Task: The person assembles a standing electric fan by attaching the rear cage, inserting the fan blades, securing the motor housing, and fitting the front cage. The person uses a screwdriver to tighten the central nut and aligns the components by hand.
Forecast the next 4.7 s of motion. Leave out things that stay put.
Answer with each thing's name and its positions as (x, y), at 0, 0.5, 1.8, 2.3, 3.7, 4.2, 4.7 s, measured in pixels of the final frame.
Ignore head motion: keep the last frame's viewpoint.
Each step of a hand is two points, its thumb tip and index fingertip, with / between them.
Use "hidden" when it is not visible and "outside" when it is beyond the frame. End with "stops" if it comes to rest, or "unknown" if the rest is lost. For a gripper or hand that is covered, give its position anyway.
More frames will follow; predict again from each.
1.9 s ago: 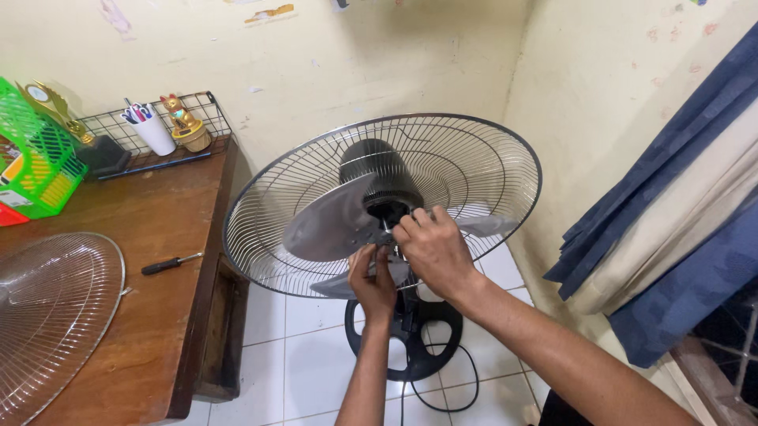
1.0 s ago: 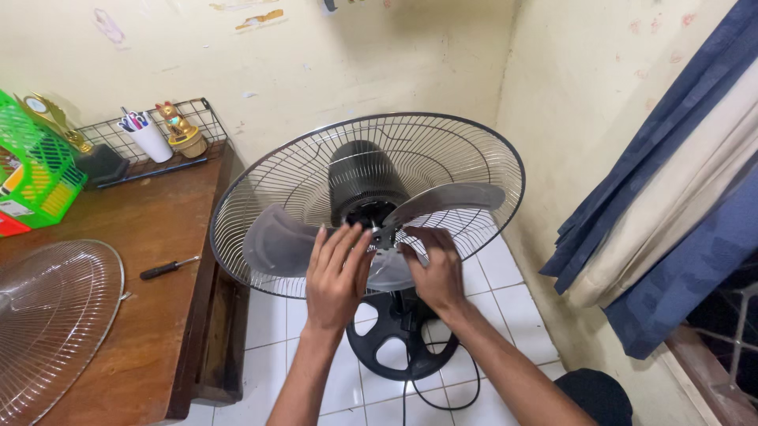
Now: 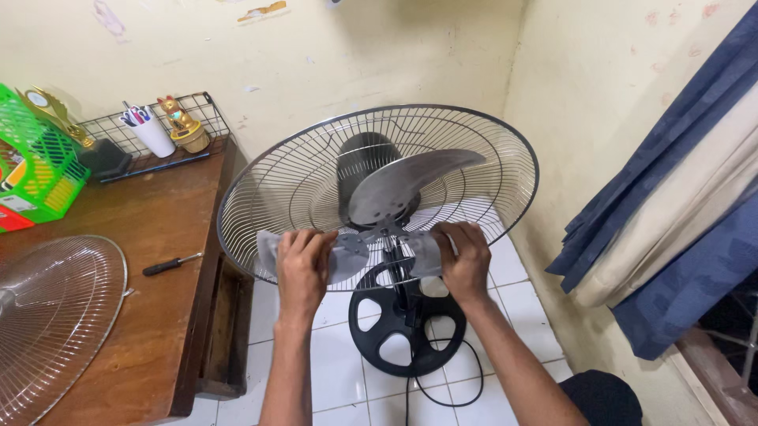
left hand: (329, 244)/(333, 234) (336, 263)/(333, 246) (407, 271)/(380, 238) (385, 256)/(393, 246) (383, 242)/(394, 232) (386, 239)/(397, 238) (378, 241)/(390, 246)
right hand: (437, 233)/(436, 230) (412, 254)/(410, 238) (439, 294)/(438, 281) (422, 279)/(422, 268) (382, 235)/(375, 219) (399, 238)/(395, 223) (396, 236)/(396, 231)

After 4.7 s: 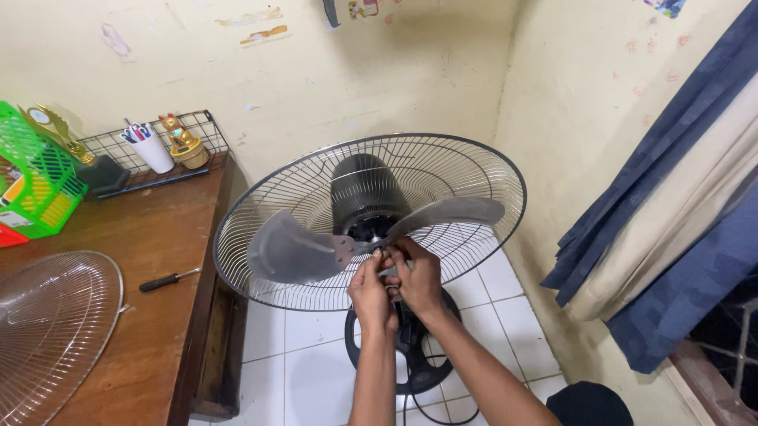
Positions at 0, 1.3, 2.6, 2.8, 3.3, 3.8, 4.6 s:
grey three-blade fan propeller: (378, 244) (359, 242) (367, 245) (363, 241) (371, 244) stops
black standing fan with rear wire cage: (372, 218) (372, 218) (372, 218) (372, 218) (372, 218) (372, 218) (375, 235)
right hand: (392, 250)/(392, 245) (372, 246)/(375, 239) (381, 250)/(381, 236) (375, 245)/(374, 235) (382, 246)/(386, 238) (385, 249)/(387, 246) (497, 223)/(510, 212)

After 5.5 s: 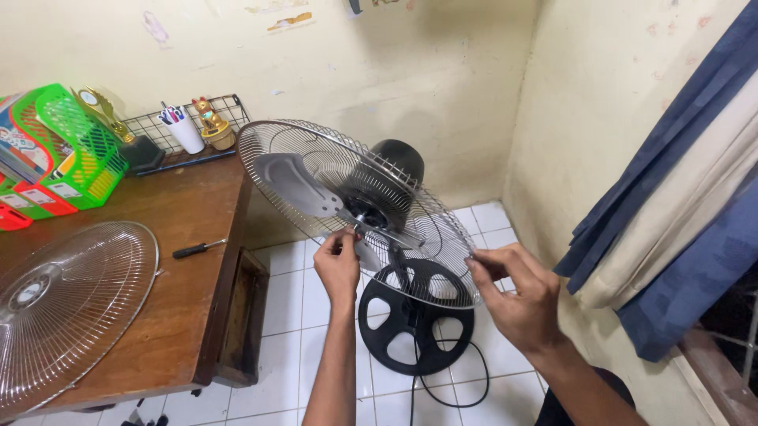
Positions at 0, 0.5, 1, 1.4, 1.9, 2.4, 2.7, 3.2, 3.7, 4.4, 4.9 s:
grey three-blade fan propeller: (351, 220) (336, 205) (330, 198) (334, 200) (346, 198) stops
black standing fan with rear wire cage: (372, 211) (375, 196) (366, 181) (369, 171) (359, 196) (369, 191) (372, 186) (362, 191) stops
black wired switch housing: hidden hidden hidden hidden hidden hidden hidden hidden (458, 364) (454, 329) (463, 307)
left hand: (348, 232)/(355, 228) (334, 216)/(334, 214) (332, 204)/(337, 206) (328, 207)/(334, 202) (371, 295)/(369, 290) (407, 293)/(415, 295) (404, 275)/(397, 278) (400, 307)/(412, 302) (421, 296)/(429, 299) (466, 340)/(451, 306) (461, 314)/(450, 292)
right hand: (471, 262)/(478, 254) (380, 313)/(386, 299) (315, 315)/(309, 288) (350, 314)/(344, 292) (443, 295)/(438, 286) (422, 308)/(417, 284) (409, 314)/(406, 286) (396, 326)/(392, 301) (444, 337)/(443, 322) (454, 301)/(447, 291) (495, 288)/(497, 268)

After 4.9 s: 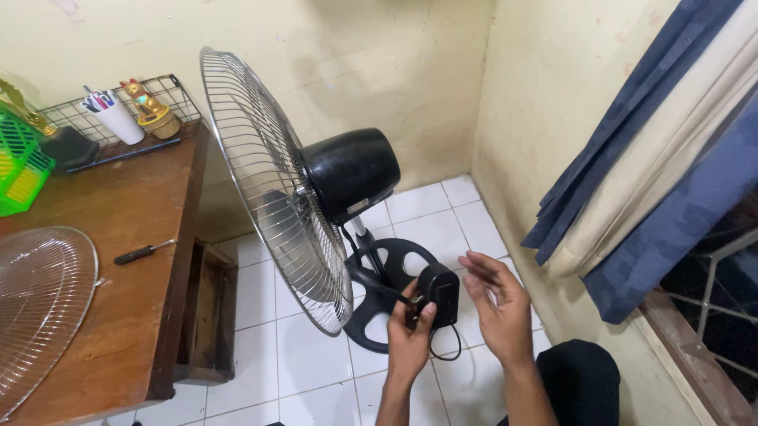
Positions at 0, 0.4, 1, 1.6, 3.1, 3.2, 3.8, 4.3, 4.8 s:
black standing fan with rear wire cage: (313, 189) (313, 189) (313, 189) (313, 189) (306, 180) (308, 178) (302, 176) stops
black wired switch housing: (436, 296) (455, 285) (475, 275) (498, 266) (444, 184) (436, 175) (403, 158) (401, 162) (402, 174)
left hand: (433, 304)/(421, 281) (432, 291)/(430, 272) (373, 274)/(387, 254) (371, 247)/(382, 246) (372, 164)/(357, 141) (372, 167)/(359, 144) stops
right hand: (465, 277)/(466, 256) (465, 304)/(467, 277) (457, 296)/(482, 284) (485, 286)/(491, 243) (436, 200)/(441, 166) (427, 195)/(437, 152) (397, 188)/(410, 135) (396, 196)/(407, 142) (400, 205)/(409, 152)

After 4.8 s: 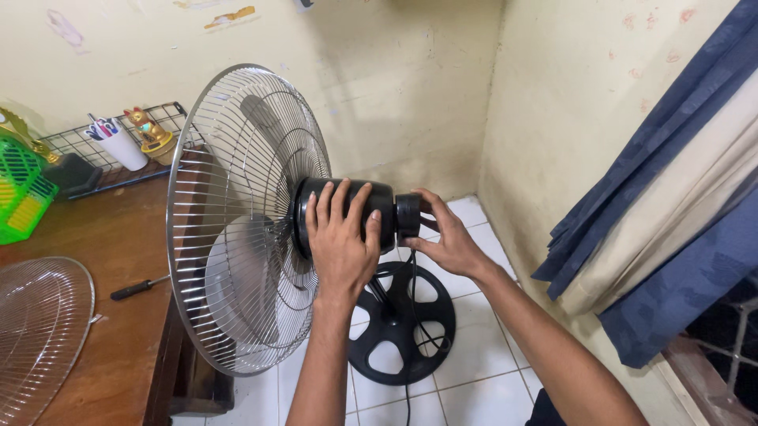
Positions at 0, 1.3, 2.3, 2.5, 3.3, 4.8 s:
grey three-blade fan propeller: (263, 226) (263, 226) (263, 226) (263, 226) (263, 226) (340, 247)
black standing fan with rear wire cage: (298, 218) (308, 221) (309, 229) (316, 233) (333, 222) (359, 212)
black wired switch housing: (409, 219) (406, 214) (310, 157) stops
left hand: (376, 214)/(366, 186) (208, 302)/(215, 272) (278, 327)/(254, 289) (322, 336)/(286, 293) (429, 360)/(370, 307) (356, 253)/(369, 254)
right hand: (406, 244)/(415, 189) (401, 219)/(411, 171) (371, 363)/(382, 293) (363, 422)/(369, 340) (454, 326)/(454, 285) (352, 250)/(351, 243)

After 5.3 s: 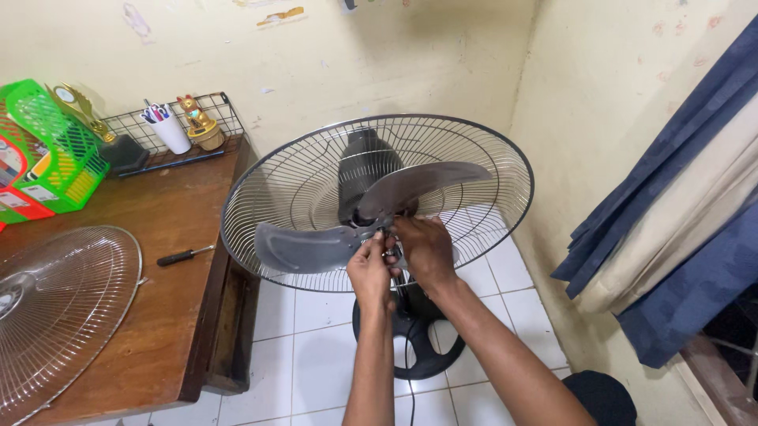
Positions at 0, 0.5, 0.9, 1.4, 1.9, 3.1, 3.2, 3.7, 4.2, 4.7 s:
left hand: (379, 234)/(391, 238) (382, 235)/(390, 235) (385, 235)/(392, 241) (382, 241)/(387, 244) (367, 318)/(330, 286) (73, 393)/(26, 402) (54, 396)/(14, 409) (43, 379)/(37, 417) (26, 406)/(59, 410) outside/(56, 425)
right hand: (398, 238)/(393, 229) (391, 232)/(385, 231) (395, 234)/(388, 236) (403, 247)/(405, 235) (375, 318)/(377, 271) (124, 366)/(115, 313) (107, 367)/(100, 318) (98, 353)/(95, 320) (120, 317)/(150, 287) (127, 275)/(128, 291)

